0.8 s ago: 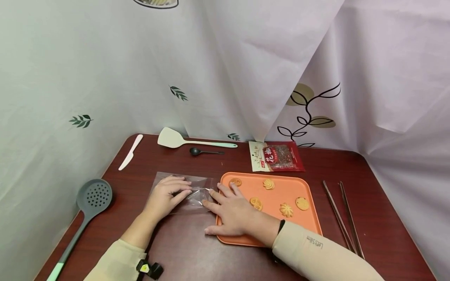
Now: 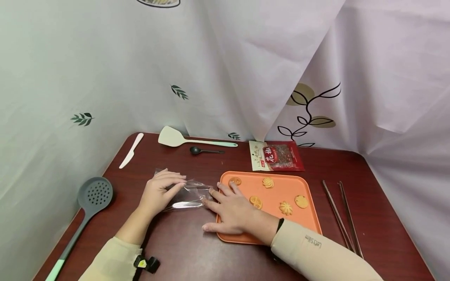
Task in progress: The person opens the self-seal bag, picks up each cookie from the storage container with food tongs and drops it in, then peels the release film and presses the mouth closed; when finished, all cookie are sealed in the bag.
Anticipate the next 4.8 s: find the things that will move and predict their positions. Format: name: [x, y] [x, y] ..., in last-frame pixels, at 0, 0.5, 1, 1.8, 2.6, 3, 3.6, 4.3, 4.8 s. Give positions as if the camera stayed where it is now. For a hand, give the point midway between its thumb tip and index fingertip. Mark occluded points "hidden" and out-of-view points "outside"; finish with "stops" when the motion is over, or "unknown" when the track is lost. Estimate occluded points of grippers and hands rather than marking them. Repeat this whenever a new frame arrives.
metal food tongs: [345, 219] [345, 219] [345, 219] [345, 219] [345, 219] [343, 218] [348, 205] [311, 179] [294, 195]
right hand: [198, 215] [199, 217] [200, 215] [231, 199] [355, 218] [344, 218] [356, 215] [312, 189] [296, 205]

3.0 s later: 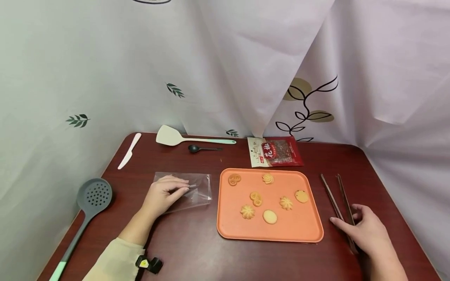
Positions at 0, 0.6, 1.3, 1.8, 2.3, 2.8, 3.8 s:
metal food tongs: [342, 212] [347, 199] [310, 174] [292, 191] [293, 191] [291, 190] [265, 193]
round swirl cookie: [267, 179] [267, 179] [267, 179] [267, 179] [267, 178] [265, 177] [240, 182]
right hand: [344, 212] [356, 209] [311, 184] [295, 200] [294, 202] [292, 202] [269, 207]

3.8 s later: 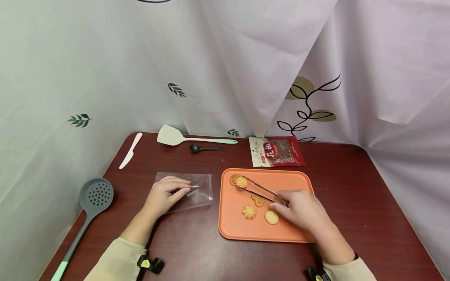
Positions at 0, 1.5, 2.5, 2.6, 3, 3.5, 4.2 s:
metal food tongs: [267, 194] [219, 204] [209, 203] [210, 202] [220, 205] [252, 193] [276, 196]
round swirl cookie: [241, 183] [191, 197] [183, 199] stops
right hand: [271, 207] [223, 213] [211, 214] [212, 213] [225, 214] [258, 207] [281, 210]

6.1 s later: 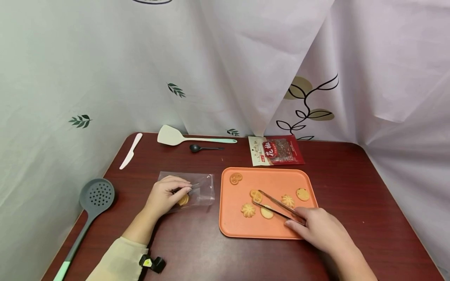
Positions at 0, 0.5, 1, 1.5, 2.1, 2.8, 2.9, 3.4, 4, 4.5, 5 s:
metal food tongs: [284, 211] [285, 206] [273, 205] [253, 204] [233, 203] [216, 199] [216, 198] [217, 199] [222, 200] [252, 193] [280, 202]
pretzel-shaped cookie: [256, 196] [258, 191] [245, 191] [225, 192] [205, 192] [192, 189] stops
right hand: [290, 226] [291, 221] [279, 220] [258, 215] [237, 214] [219, 210] [218, 211] [221, 208] [227, 212] [257, 207] [284, 216]

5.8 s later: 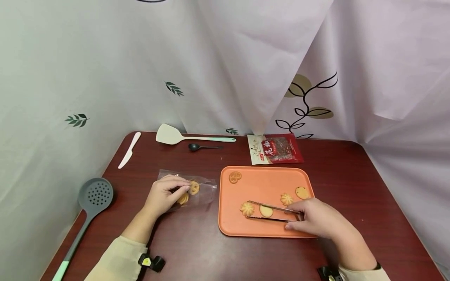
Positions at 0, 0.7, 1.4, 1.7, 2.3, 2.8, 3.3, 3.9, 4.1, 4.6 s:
metal food tongs: [278, 215] [277, 213] [266, 203] [258, 204] [247, 201] [234, 204] [223, 206] [212, 206] stops
flower-shaped cookie: [247, 208] [247, 208] [238, 194] [231, 194] [219, 192] [206, 195] [196, 199] [186, 200] stops
right hand: [285, 226] [284, 225] [274, 217] [266, 217] [252, 214] [239, 214] [228, 217] [216, 216] [214, 216] [219, 215]

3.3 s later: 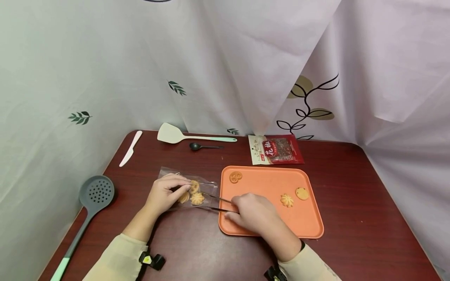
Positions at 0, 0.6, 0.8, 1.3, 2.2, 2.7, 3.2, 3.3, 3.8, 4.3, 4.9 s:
metal food tongs: [224, 205] [213, 205] [213, 204] [214, 204] [280, 190] [304, 204] [318, 209] [319, 213] [319, 216] [317, 214] [310, 200]
flower-shaped cookie: [197, 198] [187, 199] stops
flower-shaped cookie: [287, 200] [287, 200] [287, 200] [287, 200] [287, 200] [287, 200] [287, 200] [287, 200] [287, 200] [288, 198] [284, 179]
left hand: [186, 187] [186, 188] [186, 188] [186, 188] [185, 187] [182, 186] [179, 189] [178, 190] [175, 189] stops
right hand: [229, 216] [217, 216] [215, 216] [219, 215] [292, 208] [312, 222] [328, 229] [330, 232] [329, 236] [326, 234] [312, 217]

